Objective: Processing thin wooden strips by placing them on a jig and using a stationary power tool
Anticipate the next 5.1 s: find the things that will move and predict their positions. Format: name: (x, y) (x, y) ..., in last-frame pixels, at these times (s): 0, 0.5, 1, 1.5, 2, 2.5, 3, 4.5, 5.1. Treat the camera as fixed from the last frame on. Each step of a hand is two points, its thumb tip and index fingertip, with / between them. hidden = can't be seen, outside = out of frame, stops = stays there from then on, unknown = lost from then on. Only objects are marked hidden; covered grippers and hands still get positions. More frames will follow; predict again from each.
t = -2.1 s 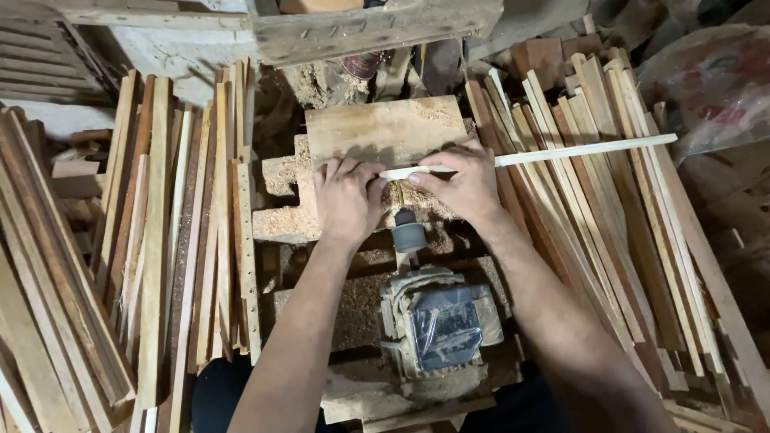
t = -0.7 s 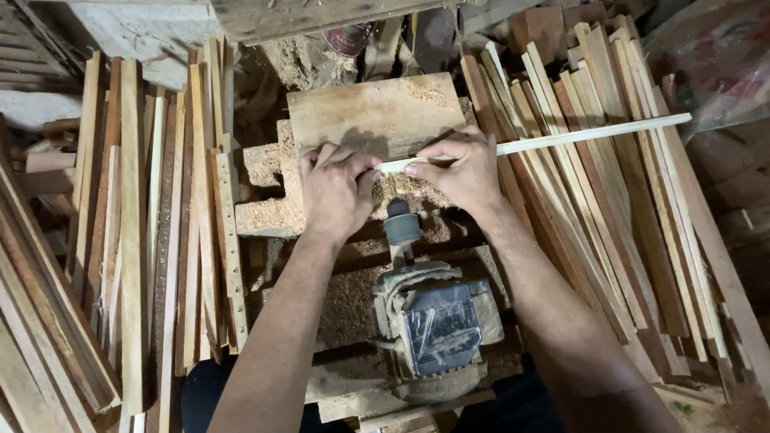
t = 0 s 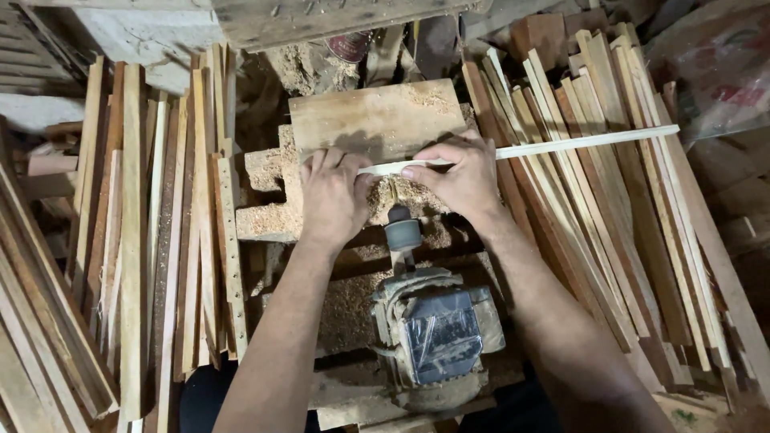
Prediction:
thin pale wooden strip: (500, 153) (498, 155) (491, 155) (490, 154) (487, 157) (475, 155) (450, 156) (422, 166) (404, 163)
left hand: (369, 180)/(368, 170) (369, 184)/(368, 175) (370, 182)/(369, 166) (367, 182)/(363, 171) (368, 184)/(364, 174) (367, 179)/(362, 169) (331, 182)/(328, 171) (371, 176)/(370, 170) (371, 180)/(367, 166)
right hand: (402, 172)/(414, 160) (402, 176)/(414, 165) (407, 172)/(418, 160) (402, 172)/(416, 161) (404, 174)/(416, 165) (412, 170)/(422, 157) (433, 167)/(445, 150) (412, 171)/(424, 161) (412, 168)/(423, 158)

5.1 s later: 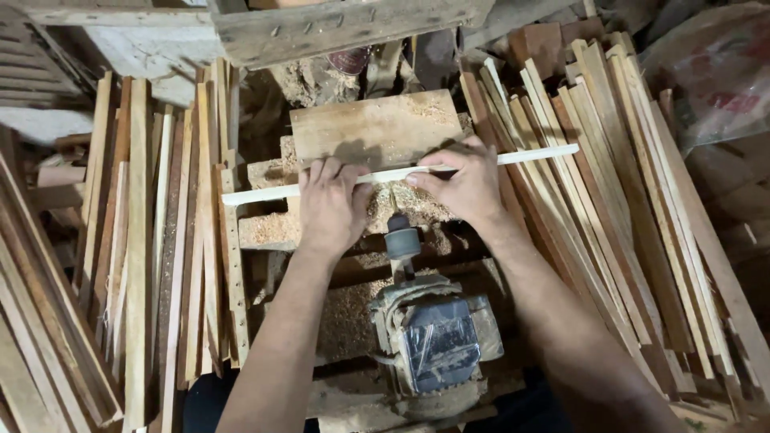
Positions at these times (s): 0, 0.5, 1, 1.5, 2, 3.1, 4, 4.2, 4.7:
thin pale wooden strip: (402, 173) (400, 178) (391, 172) (384, 179) (384, 181) (367, 184) (348, 186) (348, 187) (337, 183)
left hand: (370, 191)/(366, 177) (366, 192)/(363, 183) (357, 185)/(356, 177) (365, 190)/(361, 183) (364, 192)/(361, 187) (366, 192)/(364, 184) (362, 191)/(360, 183) (362, 194)/(359, 187) (349, 191)/(345, 181)

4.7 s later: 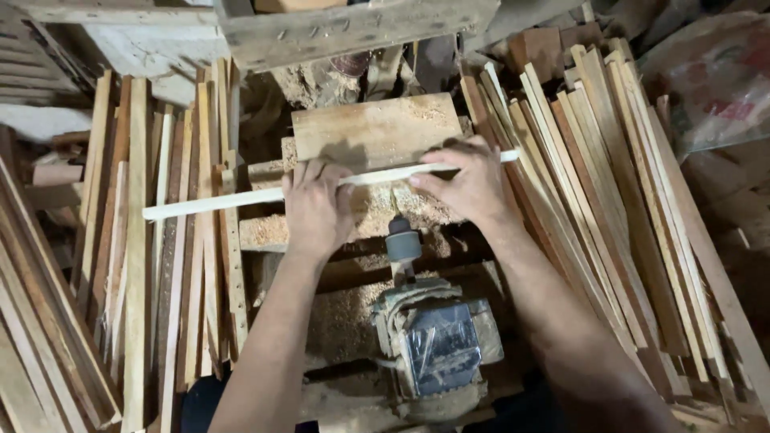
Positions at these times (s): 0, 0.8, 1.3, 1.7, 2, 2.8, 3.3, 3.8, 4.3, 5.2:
thin pale wooden strip: (338, 183) (330, 189) (318, 184) (266, 198) (255, 200) (251, 203) (247, 205) (234, 201) (226, 207) (209, 209)
left hand: (351, 191)/(346, 181) (363, 192)/(360, 186) (355, 183)/(356, 177) (359, 189)/(357, 179) (366, 188)/(362, 178) (371, 188)/(368, 182) (373, 191)/(369, 185) (374, 186)/(371, 176) (368, 188)/(368, 183) (373, 187)/(373, 178)
right hand: (414, 178)/(422, 166) (410, 179)/(418, 168) (415, 175)/(423, 156) (415, 181)/(421, 166) (409, 183)/(415, 169) (408, 181)/(413, 171) (411, 184)/(415, 174) (410, 178)/(411, 168) (406, 181)/(407, 171) (402, 182)/(400, 172)

